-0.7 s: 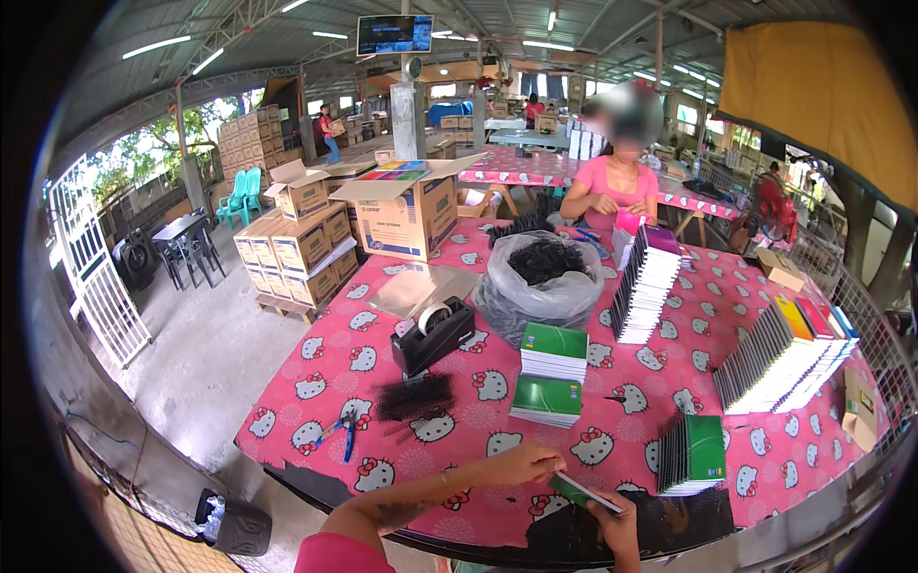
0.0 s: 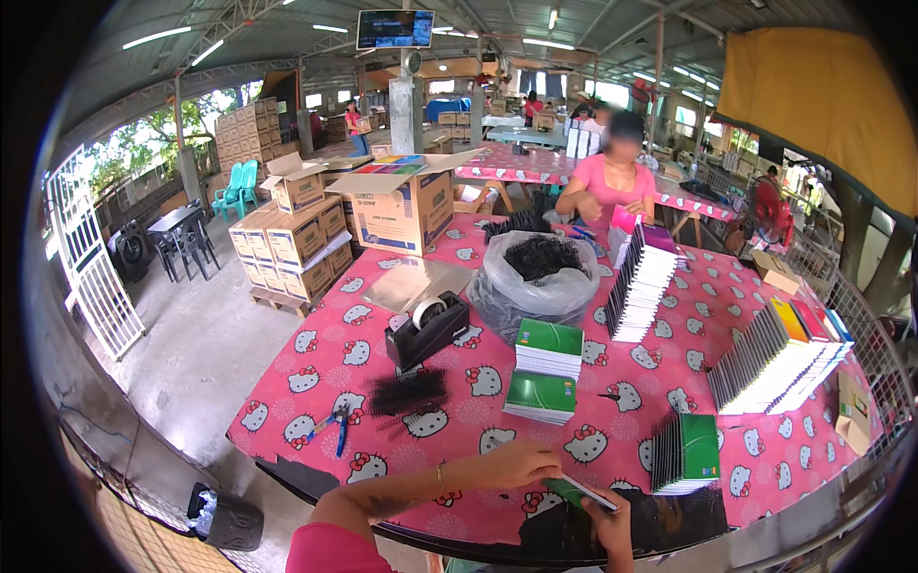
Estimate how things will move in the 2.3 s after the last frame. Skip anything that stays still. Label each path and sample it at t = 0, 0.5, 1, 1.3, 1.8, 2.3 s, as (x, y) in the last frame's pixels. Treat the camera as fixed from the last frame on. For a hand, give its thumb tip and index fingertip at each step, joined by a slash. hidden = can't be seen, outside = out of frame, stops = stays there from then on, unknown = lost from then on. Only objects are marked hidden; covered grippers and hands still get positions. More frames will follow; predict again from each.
green spiral notebook: (582, 494) (584, 491) (582, 498) (584, 491) (587, 483) (603, 482)
left hand: (555, 482)/(559, 469) (579, 484)/(579, 434) (572, 511)/(582, 459) (581, 503)/(587, 449) (583, 505)/(598, 467) (605, 501)/(624, 453)

